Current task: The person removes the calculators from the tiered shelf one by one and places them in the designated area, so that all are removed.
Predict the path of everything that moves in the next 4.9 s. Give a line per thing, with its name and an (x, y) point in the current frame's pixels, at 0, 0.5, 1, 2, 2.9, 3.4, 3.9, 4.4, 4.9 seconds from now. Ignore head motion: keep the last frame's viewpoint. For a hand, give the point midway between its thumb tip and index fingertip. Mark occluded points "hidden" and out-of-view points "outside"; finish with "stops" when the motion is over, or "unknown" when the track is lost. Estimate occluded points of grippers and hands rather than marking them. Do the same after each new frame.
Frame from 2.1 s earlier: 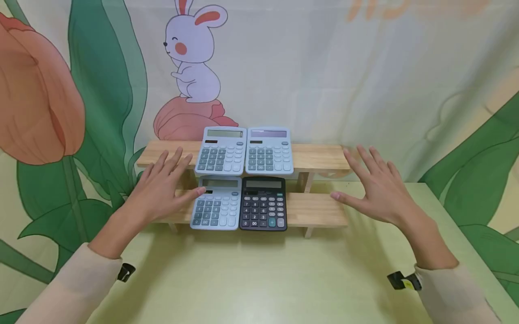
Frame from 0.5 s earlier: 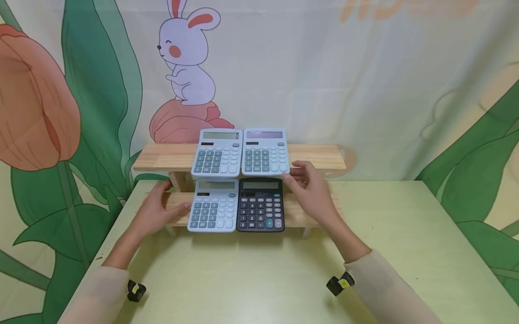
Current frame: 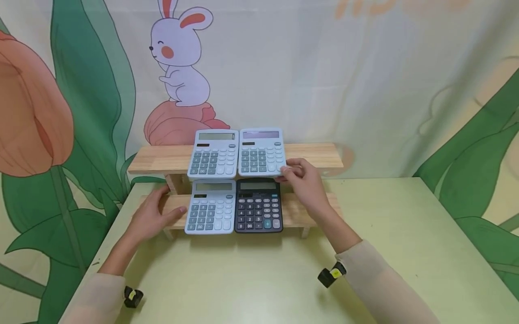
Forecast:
light blue calculator: (262, 152) (262, 152) (269, 157) (268, 159) (291, 146) (333, 149) (366, 157) (372, 169) (361, 192)
left hand: (185, 192) (186, 193) (183, 203) stops
right hand: (281, 165) (281, 165) (287, 172) (283, 171) (304, 161) (342, 162) (372, 170) (377, 181) (368, 197)

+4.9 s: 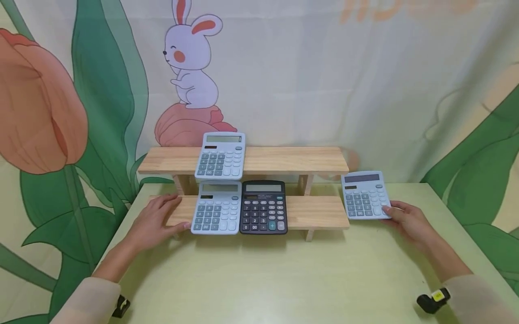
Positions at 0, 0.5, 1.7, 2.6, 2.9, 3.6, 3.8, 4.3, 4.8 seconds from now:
right hand: (373, 200) (369, 203) (372, 204) (373, 206) (373, 206) (360, 179) (339, 176) (282, 172) (250, 166)

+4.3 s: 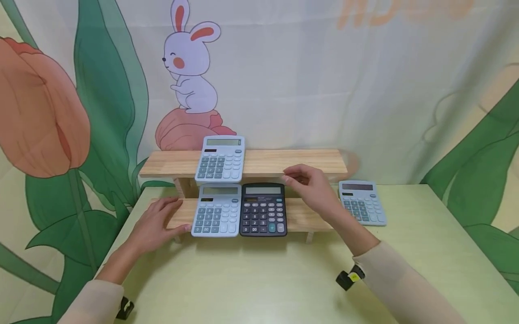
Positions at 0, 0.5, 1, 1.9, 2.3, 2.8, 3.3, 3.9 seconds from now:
light blue calculator: (221, 158) (221, 158) (221, 159) (228, 166) (227, 167) (227, 169) (261, 158) (313, 150)
right hand: (281, 174) (250, 168) (236, 177) (244, 181) (241, 176) (244, 179) (276, 169) (324, 161)

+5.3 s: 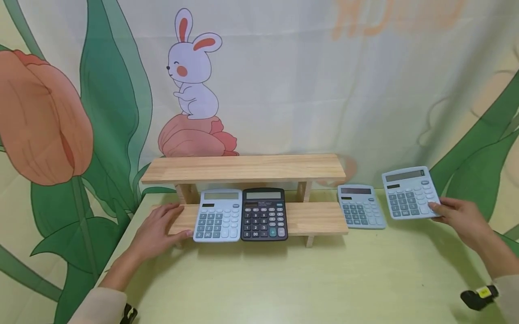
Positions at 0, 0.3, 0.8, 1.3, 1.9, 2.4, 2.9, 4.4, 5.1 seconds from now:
light blue calculator: (411, 193) (409, 200) (406, 205) stops
right hand: (416, 198) (417, 203) (413, 207) (415, 210) (414, 208) (413, 211) (407, 197) (287, 233) (280, 234)

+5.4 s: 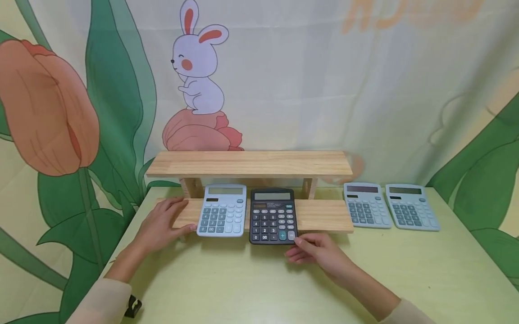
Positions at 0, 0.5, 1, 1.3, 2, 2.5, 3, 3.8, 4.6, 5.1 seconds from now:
black calculator: (273, 216) (277, 221) (277, 221) (277, 225) (278, 227) (290, 224) (337, 217) (392, 228) (383, 239) (381, 238)
right hand: (289, 237) (293, 239) (291, 229) (289, 232) (290, 231) (302, 228) (349, 219) (400, 228) (392, 238) (391, 237)

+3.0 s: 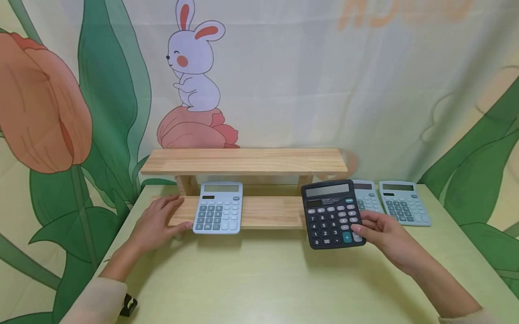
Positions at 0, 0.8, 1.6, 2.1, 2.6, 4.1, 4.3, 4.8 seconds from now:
black calculator: (332, 214) (385, 224) (377, 235) stops
right hand: (344, 216) (393, 224) (386, 234) (384, 233) (384, 236) (295, 220) (272, 228) (240, 229)

